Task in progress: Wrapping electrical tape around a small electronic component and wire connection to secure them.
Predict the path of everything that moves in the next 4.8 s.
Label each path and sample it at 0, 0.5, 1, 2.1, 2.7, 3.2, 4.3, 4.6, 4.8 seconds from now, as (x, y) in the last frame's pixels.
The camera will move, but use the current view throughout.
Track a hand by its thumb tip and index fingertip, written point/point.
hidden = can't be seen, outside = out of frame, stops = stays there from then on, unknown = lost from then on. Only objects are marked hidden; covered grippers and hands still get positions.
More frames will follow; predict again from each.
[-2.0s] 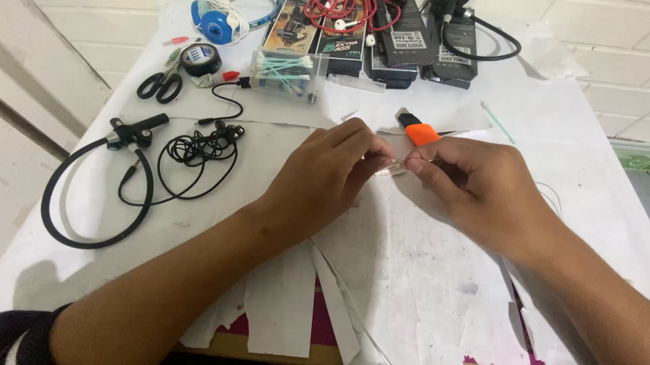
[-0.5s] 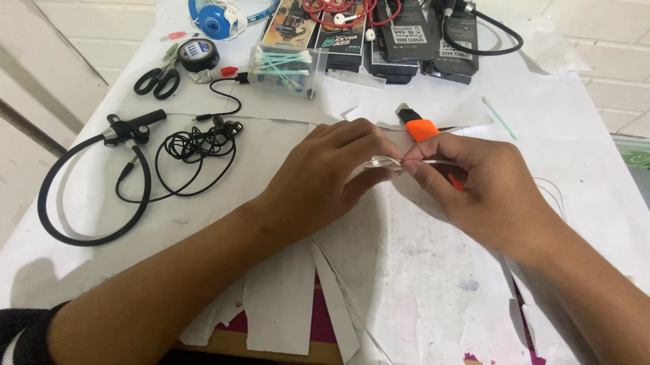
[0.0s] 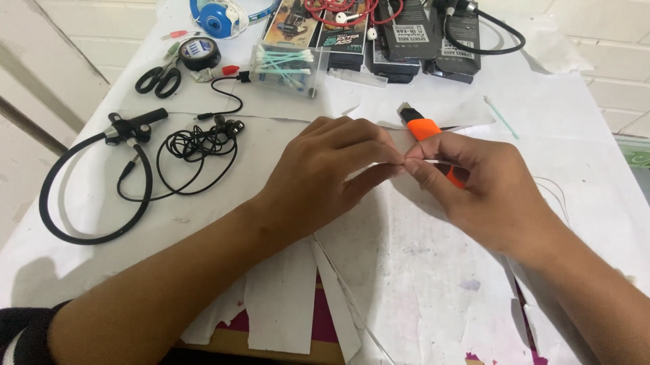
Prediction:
orange utility knife: (436, 145) (436, 145) (436, 145) (436, 145) (436, 145) (436, 145) (427, 135) stops
left hand: (400, 168)/(395, 164) (392, 160)/(391, 161) (388, 157)/(402, 146) (386, 162)/(397, 160) (386, 154)/(382, 153) (387, 157)/(385, 152) (377, 162)/(375, 162) (377, 163)/(375, 171) (377, 164)/(377, 170)
right hand: (412, 163)/(409, 175) (412, 164)/(409, 172) (413, 158)/(408, 164) (409, 163)/(406, 169) (410, 158)/(401, 164) (405, 165)/(400, 158) (410, 164)/(392, 152) (412, 159)/(400, 155) (409, 162)/(404, 157)

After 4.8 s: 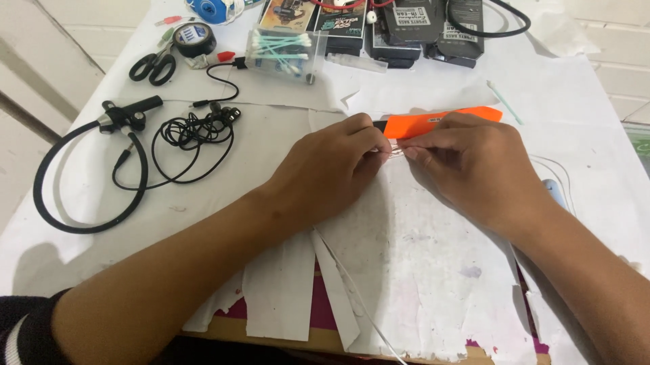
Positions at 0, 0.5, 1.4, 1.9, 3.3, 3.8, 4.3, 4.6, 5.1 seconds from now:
left hand: (378, 153)/(378, 159) (379, 156)/(381, 158) (379, 148)/(381, 152) (380, 143)/(390, 139) (380, 152)/(387, 151) (377, 153)/(390, 146) (377, 149)/(393, 143) (376, 147)/(395, 137) (374, 151)/(388, 144)
right hand: (411, 150)/(405, 146) (411, 155)/(412, 153) (429, 142)/(427, 150) (427, 142)/(427, 147) (418, 150)/(416, 165) (412, 149)/(415, 170) (413, 147)/(421, 172) (418, 146)/(419, 168) (424, 145)/(426, 167)

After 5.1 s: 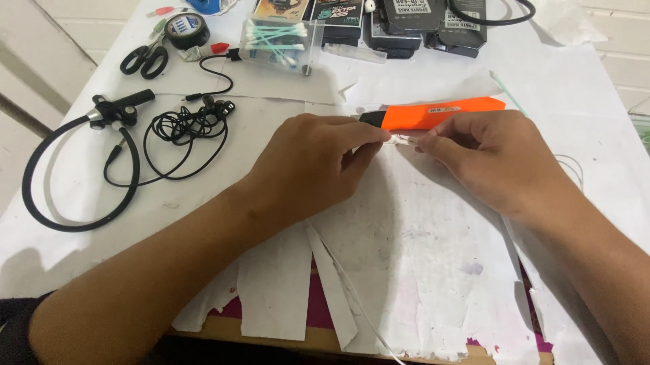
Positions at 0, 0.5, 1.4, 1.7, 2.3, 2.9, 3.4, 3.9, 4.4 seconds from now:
white earphone cable with inline module: (402, 140) (404, 142) (370, 157) (366, 162) (390, 155) (396, 155) (398, 150) (399, 151) (403, 155)
left hand: (373, 144)/(387, 137) (401, 182)/(427, 174) (304, 207)/(318, 198) (344, 154)/(353, 151) (368, 155)/(372, 158) (379, 157)/(374, 158) (370, 140)/(367, 151) (373, 132)/(365, 158) (382, 140)/(367, 165)
right hand: (424, 138)/(427, 160) (421, 141)/(427, 165) (390, 163)/(393, 171) (387, 169)/(391, 179) (413, 154)/(414, 172) (417, 154)/(408, 160) (410, 151)/(399, 145) (407, 152)/(416, 168) (411, 154)/(418, 172)

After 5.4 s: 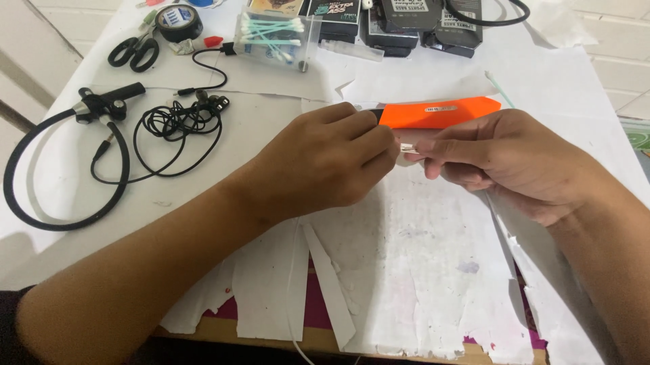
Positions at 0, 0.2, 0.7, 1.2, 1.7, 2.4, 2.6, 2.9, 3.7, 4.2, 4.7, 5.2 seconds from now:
small white plastic cover: hidden hidden hidden hidden hidden hidden hidden hidden hidden (384, 142) (373, 137) (370, 135)
left hand: (380, 130)/(370, 156) (384, 133)/(375, 151) (388, 135)/(373, 155) (386, 135)/(383, 150) (388, 142)/(390, 151) (392, 147)/(394, 149) (378, 137)/(379, 154) (378, 134)/(377, 152) (399, 144)/(393, 140) (370, 145)/(384, 135) (361, 140)/(377, 134) (367, 133)/(366, 132)
right hand: (414, 148)/(404, 161) (414, 145)/(427, 171) (415, 152)/(435, 180) (413, 152)/(386, 148) (414, 153)/(451, 174) (413, 150)/(402, 166) (412, 145)/(389, 145) (407, 145)/(434, 177) (413, 157)/(423, 172) (416, 156)/(416, 172) stops

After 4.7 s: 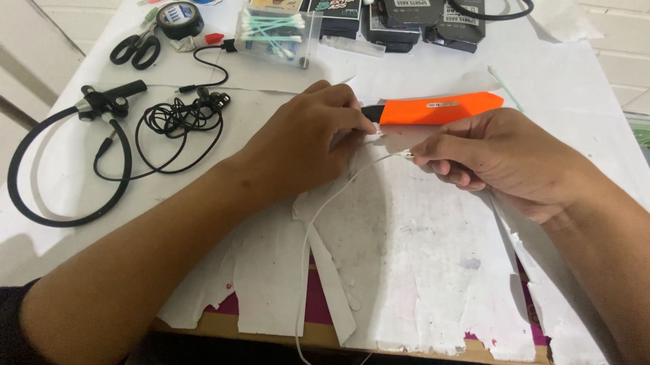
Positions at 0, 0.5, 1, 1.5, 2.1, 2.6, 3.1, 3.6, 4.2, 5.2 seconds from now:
small white plastic cover: (374, 134) (371, 132) (420, 135) (415, 137) (421, 127) (425, 133) (420, 138) (419, 144) (420, 150) (418, 144)
left hand: (361, 137)/(377, 131) (367, 130)/(366, 129) (408, 142)/(413, 140) (410, 153)/(420, 134) (402, 137)/(413, 126) (408, 148)/(417, 131) (404, 149)/(412, 136) (404, 149)/(416, 148) (404, 165)/(415, 155) (405, 158)/(415, 151)
right hand: (416, 154)/(418, 168) (416, 154)/(414, 168) (412, 150)/(413, 168) (406, 153)/(416, 169) (410, 149)/(417, 166) (411, 150)/(421, 167) (411, 151)/(423, 169) (408, 155)/(410, 175) (413, 167)/(402, 176) (425, 154)/(430, 147)

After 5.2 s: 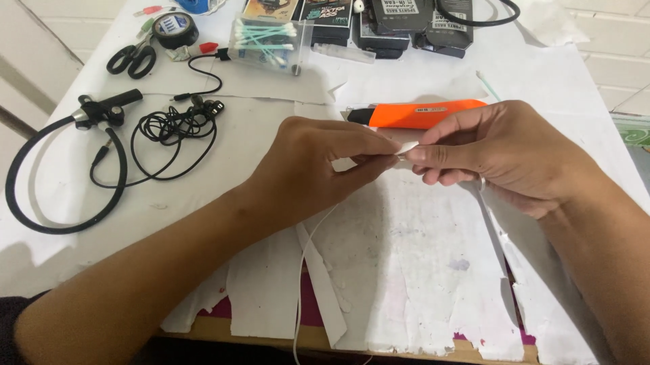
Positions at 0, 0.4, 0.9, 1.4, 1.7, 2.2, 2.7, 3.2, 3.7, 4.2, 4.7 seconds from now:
small white plastic cover: (407, 147) (407, 144) (405, 147) (406, 157) (406, 159) (405, 156) (402, 155) (402, 157) (400, 160) (399, 162) (393, 162)
left hand: (394, 161)/(404, 154) (393, 159)/(403, 147) (389, 164)/(398, 151) (388, 171)/(399, 160) (387, 172)/(399, 161) (390, 173)/(400, 159) (385, 166)/(396, 159) (384, 169)/(397, 164) (381, 172)/(398, 162) (383, 171)/(396, 166) (387, 173)/(396, 160)
right hand: (415, 157)/(420, 150) (426, 150)/(416, 149) (428, 158)/(414, 147) (417, 166)/(408, 156) (421, 157)/(420, 146) (422, 154)/(426, 147) (419, 161)/(418, 149) (412, 165)/(400, 151) (417, 160)/(401, 155) stops

